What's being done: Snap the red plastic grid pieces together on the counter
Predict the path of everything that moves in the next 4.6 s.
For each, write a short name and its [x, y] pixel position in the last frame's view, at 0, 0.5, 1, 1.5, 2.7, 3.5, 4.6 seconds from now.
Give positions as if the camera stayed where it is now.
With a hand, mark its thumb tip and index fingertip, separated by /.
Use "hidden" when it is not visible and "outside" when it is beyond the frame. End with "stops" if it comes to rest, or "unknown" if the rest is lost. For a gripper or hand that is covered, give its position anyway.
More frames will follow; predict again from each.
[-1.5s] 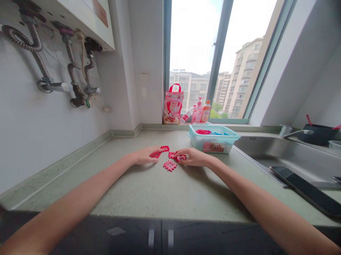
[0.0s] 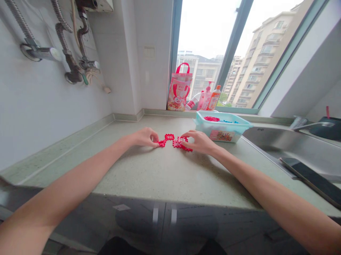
red plastic grid piece: [161, 144] [165, 150] [165, 148] [165, 150] [165, 149] [170, 154] [167, 154]
red plastic grid piece: [185, 147] [170, 150] [172, 157] [182, 156] [179, 157] [174, 158] [174, 155]
left hand: [162, 147]/[157, 145] [163, 153]/[170, 145] [164, 152]/[161, 149] [165, 154]/[163, 149] [168, 145]/[165, 148] [167, 155]/[169, 154] [165, 157]/[169, 152]
right hand: [182, 142]/[181, 139] [174, 156]/[169, 157] [175, 161]/[176, 160] [182, 155]/[180, 156] [184, 158]/[179, 157] [180, 158]/[177, 158] [180, 159]/[177, 155]

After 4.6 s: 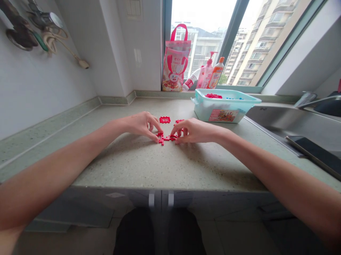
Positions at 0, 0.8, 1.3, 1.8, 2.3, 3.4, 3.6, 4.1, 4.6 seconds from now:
left hand: [159, 142]/[163, 136] [163, 142]/[163, 136] [163, 142]/[170, 129] [161, 141]/[157, 135] [160, 143]/[164, 140] [163, 142]/[164, 139] [164, 141]/[165, 138] [164, 140]/[164, 136] [161, 137]/[166, 135]
right hand: [175, 143]/[173, 139] [173, 142]/[170, 145] [174, 139]/[170, 141] [174, 146]/[175, 145] [170, 144]/[172, 143] [169, 143]/[169, 143] [168, 144]/[167, 145] [169, 145]/[171, 138] [175, 141]/[169, 139]

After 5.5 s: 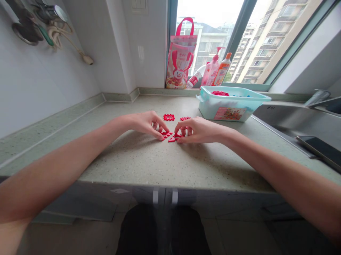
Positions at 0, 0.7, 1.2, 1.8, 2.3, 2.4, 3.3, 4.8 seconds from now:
red plastic grid piece: [166, 135] [167, 136] [167, 136] [167, 136] [166, 135] [166, 135] [165, 135] [170, 129]
red plastic grid piece: [174, 139] [173, 136] [173, 136] [174, 135] [174, 134] [175, 134] [175, 134] [195, 122]
left hand: [164, 139]/[168, 134] [165, 142]/[169, 136] [166, 142]/[171, 137] [164, 142]/[169, 135] [163, 143]/[172, 136] [163, 143]/[171, 136] [162, 141]/[170, 135] [169, 131]/[169, 128]
right hand: [178, 142]/[177, 136] [176, 138]/[175, 134] [174, 138]/[175, 134] [174, 138]/[175, 133] [175, 137]/[173, 132] [175, 137]/[173, 132] [178, 136]/[170, 134] [198, 126]/[192, 123]

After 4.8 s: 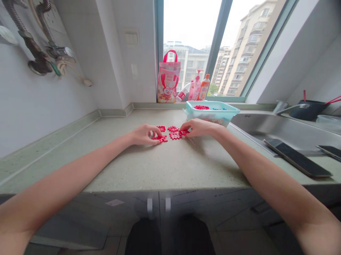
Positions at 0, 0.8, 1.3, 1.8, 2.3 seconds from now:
red plastic grid piece: [161, 140] [151, 134] [153, 136] [149, 135] [152, 135]
red plastic grid piece: [183, 132] [174, 136] [175, 127] [165, 135] [180, 110]
red plastic grid piece: [161, 129] [160, 129] [165, 136] [162, 135] [179, 109]
red plastic grid piece: [173, 129] [171, 128] [170, 128] [167, 132] [180, 107]
red plastic grid piece: [175, 135] [176, 133] [174, 126] [168, 134] [183, 110]
left hand: [160, 142]/[161, 138] [158, 139]/[163, 131] [161, 140]/[169, 135] [145, 141]/[147, 132] [148, 137]/[147, 138]
right hand: [186, 136]/[180, 133] [177, 139]/[173, 134] [170, 130]/[172, 127] [168, 136]/[163, 131] [181, 115]/[177, 107]

